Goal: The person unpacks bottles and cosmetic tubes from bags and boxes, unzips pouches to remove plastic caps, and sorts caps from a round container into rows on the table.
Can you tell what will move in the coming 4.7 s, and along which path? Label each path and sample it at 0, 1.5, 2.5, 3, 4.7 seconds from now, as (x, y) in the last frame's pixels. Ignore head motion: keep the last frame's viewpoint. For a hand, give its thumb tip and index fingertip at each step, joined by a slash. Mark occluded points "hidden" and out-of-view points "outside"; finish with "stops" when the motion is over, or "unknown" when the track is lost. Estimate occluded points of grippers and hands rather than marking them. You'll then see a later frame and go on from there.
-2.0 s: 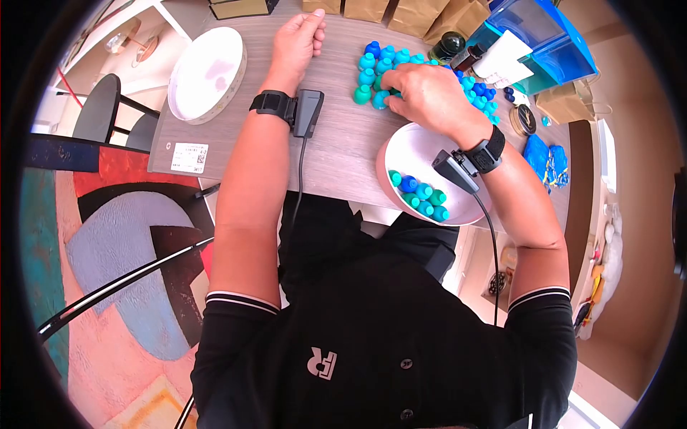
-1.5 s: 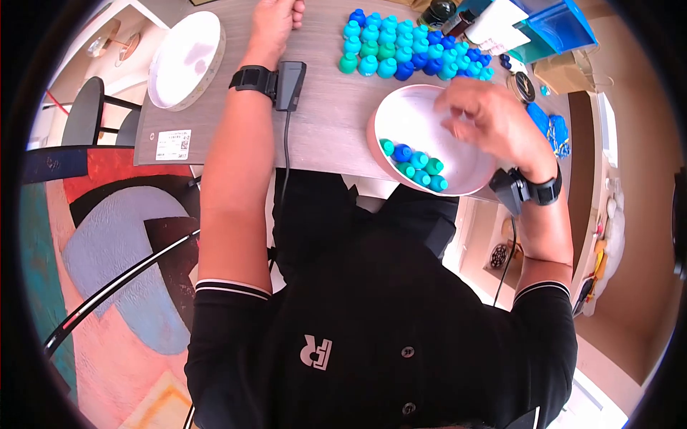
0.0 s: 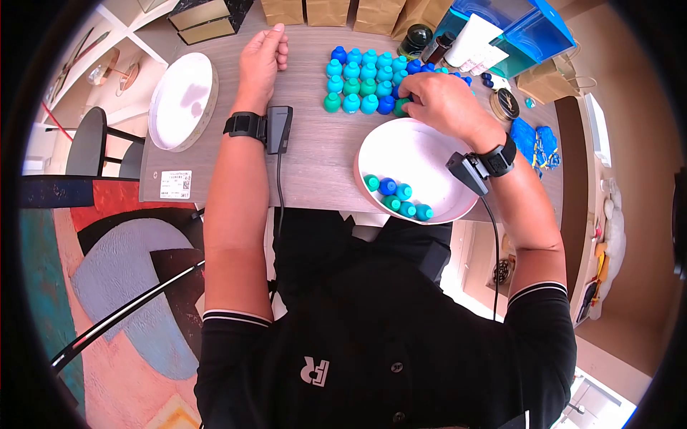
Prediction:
turquoise plastic cap: (404, 192) (403, 193) (419, 109) stops
dark blue plastic cap: (388, 187) (388, 187) (388, 187) (388, 187) (434, 112)
right hand: (410, 107)/(408, 98) (422, 199)/(412, 185) (431, 112)/(429, 102) (425, 105)/(413, 97) (448, 115)/(444, 104)

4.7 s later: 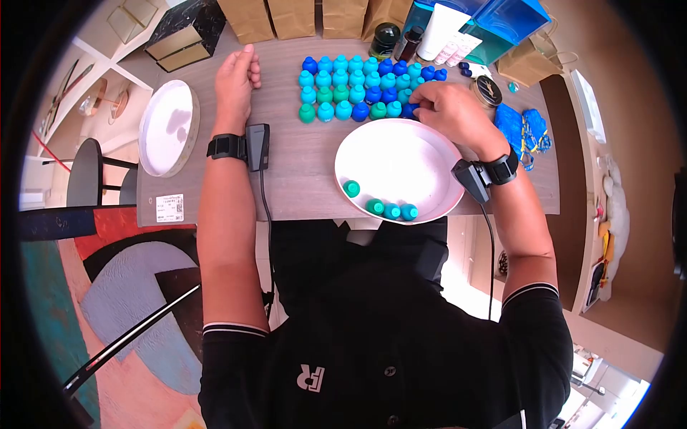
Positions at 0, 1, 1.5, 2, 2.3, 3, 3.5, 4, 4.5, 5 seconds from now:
turquoise plastic cap: (409, 212) (408, 212) (446, 110) (425, 113) stops
turquoise plastic cap: (392, 211) (392, 211) (392, 211) (392, 211) (392, 211) (392, 211) (450, 110) (438, 118) stops
right hand: (422, 111)/(418, 100) (423, 215)/(417, 203) (459, 121)/(459, 111) (436, 114)/(435, 103) (438, 115)/(437, 104) (405, 216)/(396, 210) (461, 117)/(456, 105) (448, 120)/(444, 108) (411, 192)/(397, 185) (403, 201)/(391, 197)

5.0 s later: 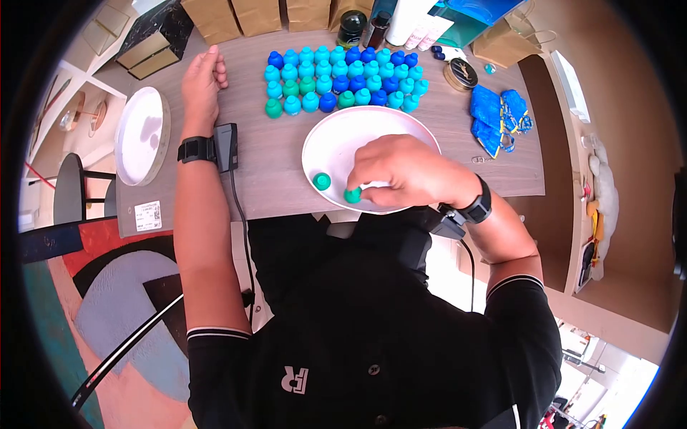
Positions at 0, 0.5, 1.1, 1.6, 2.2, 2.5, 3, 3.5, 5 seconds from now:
floral oval tin lid: (143, 136) (143, 136) (143, 136) (143, 136) (143, 136) (143, 136) (143, 136) (143, 136) (135, 153)
green plastic cap: (352, 195) (428, 100) stops
green plastic cap: (322, 181) (322, 181) (322, 181) (322, 182) (317, 148) (261, 114) (254, 113) stops
left hand: (214, 48)/(221, 59) (214, 48)/(220, 59) (215, 48)/(222, 58) (214, 47)/(221, 58) (214, 47)/(221, 58) (213, 46)/(220, 58) (213, 46)/(220, 57) (214, 46)/(220, 57) (77, 220)/(90, 177)
right hand: (374, 190)/(361, 187) (439, 103)/(441, 94) (414, 118)/(409, 104) (338, 180)/(321, 175) (332, 153)/(318, 141) (265, 115)/(260, 104) (257, 110)/(249, 100) (425, 97)/(427, 82) (424, 187)/(417, 182)

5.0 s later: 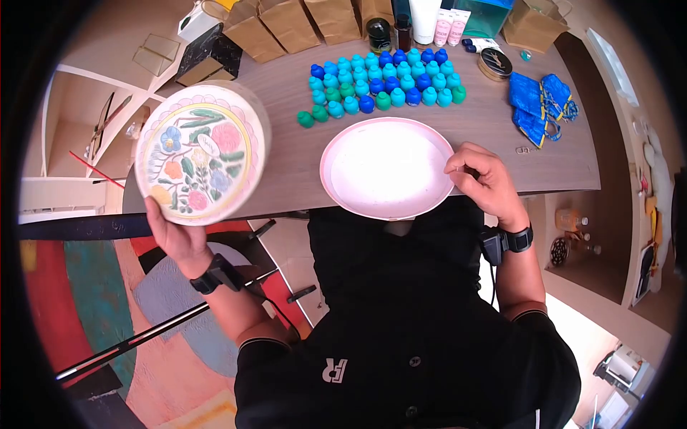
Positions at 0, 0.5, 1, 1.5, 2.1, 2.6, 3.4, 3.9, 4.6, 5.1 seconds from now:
floral oval tin lid: (201, 154) (356, 167) (377, 168) (382, 163) (385, 164) (386, 164) (354, 182) (247, 183) (197, 147) (197, 144)
pink oval tin base: (389, 168) (409, 170) (384, 172) (385, 167) (388, 166) (388, 166) (354, 185) (254, 183) (208, 147) (208, 146)
left hand: (148, 201)/(160, 170) (281, 145)/(304, 151) (304, 143)/(309, 158) (307, 137)/(312, 153) (320, 141)/(318, 158) (323, 145)/(317, 161) (306, 165)/(296, 167) (297, 211)/(266, 172) (220, 162)/(198, 146) (266, 130)/(256, 107)
right hand: (457, 177)/(451, 172) (456, 161)/(449, 142) (448, 162)/(441, 142) (445, 147)/(437, 129) (442, 137)/(436, 140) (440, 132)/(438, 141) (415, 169)/(415, 151) (327, 206)/(317, 174) (473, 134)/(471, 123) (465, 136)/(464, 128)

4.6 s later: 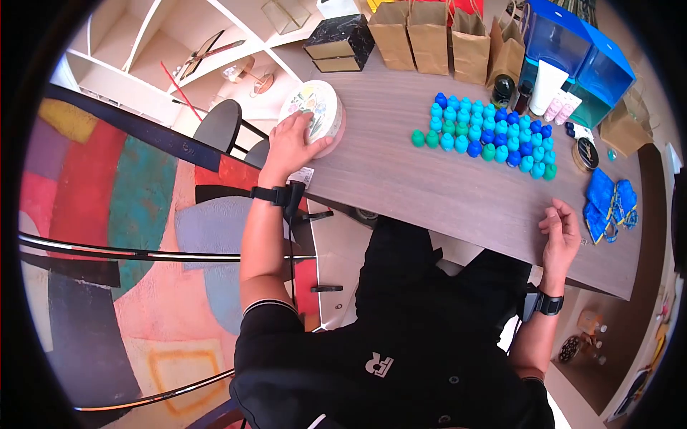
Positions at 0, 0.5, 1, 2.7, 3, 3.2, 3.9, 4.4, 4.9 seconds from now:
green plastic cap: (418, 138) (418, 138) (421, 120) (425, 116) stops
left hand: (325, 139)/(310, 115) (383, 132)/(383, 107) (419, 125)/(417, 112) unknown
right hand: (550, 211)/(551, 201) (544, 210)/(545, 203) (544, 211)/(546, 205) (544, 183)/(568, 158) (537, 178)/(563, 152) (538, 181)/(564, 153) (575, 147)/(573, 139) (577, 148)/(567, 140) (576, 148)/(566, 142)

